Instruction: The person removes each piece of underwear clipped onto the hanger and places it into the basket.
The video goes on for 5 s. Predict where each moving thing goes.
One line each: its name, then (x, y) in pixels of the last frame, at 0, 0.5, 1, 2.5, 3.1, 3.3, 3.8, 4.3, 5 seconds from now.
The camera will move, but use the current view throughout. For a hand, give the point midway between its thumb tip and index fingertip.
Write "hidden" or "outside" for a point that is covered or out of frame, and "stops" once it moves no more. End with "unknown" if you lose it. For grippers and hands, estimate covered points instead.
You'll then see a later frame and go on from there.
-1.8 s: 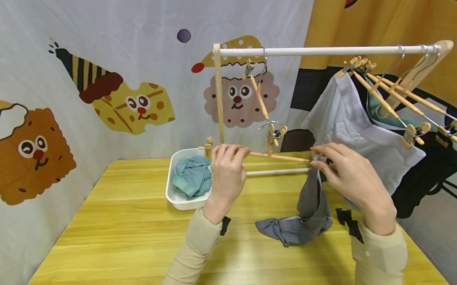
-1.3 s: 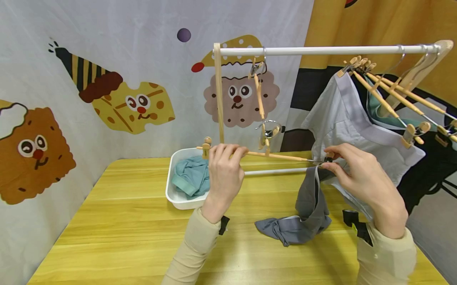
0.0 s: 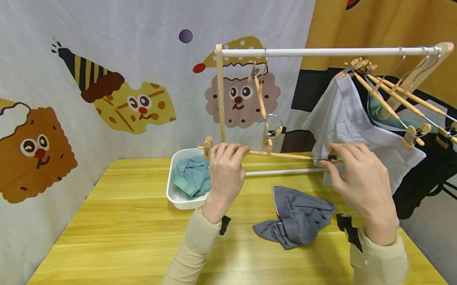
dark gray underwear: (297, 218) (297, 218) (297, 218) (304, 214) (295, 224) (286, 222) (248, 206) (203, 175) (200, 172)
wooden clip hanger: (269, 154) (274, 154) (279, 154) (286, 149) (288, 150) (289, 150) (290, 150) stops
left hand: (245, 151) (250, 151) (257, 148) (305, 228) (295, 226) (284, 221) (246, 201) (196, 171) (195, 167)
right hand: (329, 155) (297, 154) (304, 158) (307, 154) (308, 155) stops

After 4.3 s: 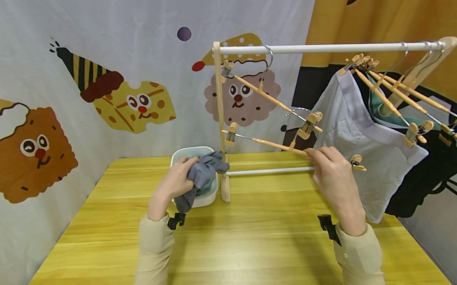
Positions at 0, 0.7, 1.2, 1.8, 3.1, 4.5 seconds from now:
dark gray underwear: (202, 174) (200, 171) (203, 178) (188, 171) stops
wooden clip hanger: (291, 149) (293, 149) (294, 148) (298, 143) (319, 124) (304, 84)
left hand: (196, 171) (194, 166) (207, 165) (225, 150) (226, 148) (226, 147)
right hand: (311, 154) (311, 154) (313, 152) (318, 149) (338, 130) (327, 87)

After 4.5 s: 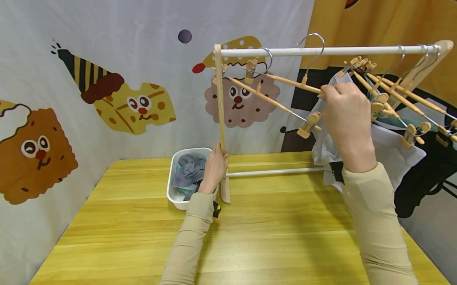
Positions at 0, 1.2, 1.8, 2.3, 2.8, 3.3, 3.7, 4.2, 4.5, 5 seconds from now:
wooden clip hanger: (303, 85) (280, 95) stops
light gray underwear: (382, 154) (382, 154) (382, 154) (382, 154) (382, 154) (345, 146) (342, 147) (343, 143) (340, 145) (333, 155)
wooden clip hanger: (373, 93) (373, 93) (373, 93) (373, 93) (370, 88) (369, 94) (367, 94) (369, 89) (366, 93) (353, 102)
right hand: (326, 89) (298, 99) (322, 93) (379, 70) (384, 85) (383, 104) (381, 102) (381, 95) (377, 95) (368, 103)

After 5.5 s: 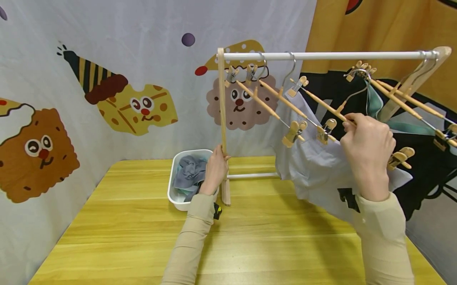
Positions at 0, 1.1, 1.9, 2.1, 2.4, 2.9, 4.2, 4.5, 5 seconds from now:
light gray underwear: (326, 168) (302, 186) (293, 194) (293, 194) (292, 194) (290, 194) (289, 195) (304, 213) (304, 218)
wooden clip hanger: (338, 115) (305, 144) (290, 158) (290, 159) (289, 159) (289, 159) (288, 159) stops
left hand: (228, 150) (225, 140) (248, 143) (248, 147) (247, 149) (247, 147) (245, 148) (245, 148) (257, 147)
right hand: (353, 118) (319, 149) (304, 162) (303, 162) (302, 162) (302, 162) (301, 161) stops

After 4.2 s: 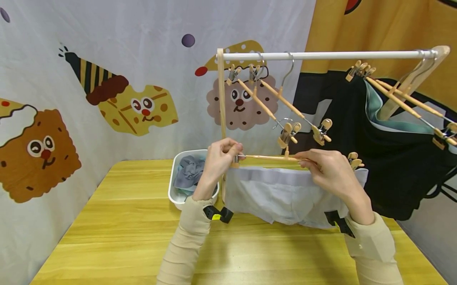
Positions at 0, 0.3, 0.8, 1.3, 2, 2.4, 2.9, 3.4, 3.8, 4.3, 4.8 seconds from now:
light gray underwear: (288, 195) (303, 212) (303, 217) (304, 217) (307, 217) (307, 214) (308, 212) (308, 211) (309, 211) (296, 225) (296, 225)
wooden clip hanger: (286, 158) (286, 158) (284, 159) (281, 162) (284, 166) (274, 164) (271, 163) (270, 163) (270, 163) (271, 162) (274, 164)
left hand: (245, 148) (245, 147) (256, 147) (272, 161) (274, 165) (264, 162) (261, 161) (261, 161) (261, 162) (261, 162) (265, 163)
right hand: (300, 161) (300, 161) (298, 161) (294, 164) (309, 161) (329, 159) (332, 161) (331, 161) (332, 161) (330, 159) (297, 163)

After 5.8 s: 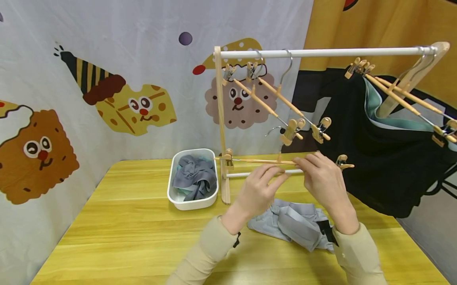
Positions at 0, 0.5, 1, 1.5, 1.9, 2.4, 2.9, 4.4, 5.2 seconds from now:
light gray underwear: (294, 224) (304, 224) (307, 227) (299, 230) (281, 221) (230, 188) (189, 160) (186, 171) (186, 171)
wooden clip hanger: (279, 162) (281, 162) (282, 162) (284, 162) (288, 162) (293, 160) (294, 160) (302, 158) (320, 140)
left hand: (284, 177) (313, 217) (303, 222) (292, 223) (276, 210) (225, 179) (185, 153) (224, 143) (224, 142)
right hand: (302, 164) (302, 163) (303, 164) (306, 165) (310, 164) (316, 164) (316, 164) (322, 163) (341, 143)

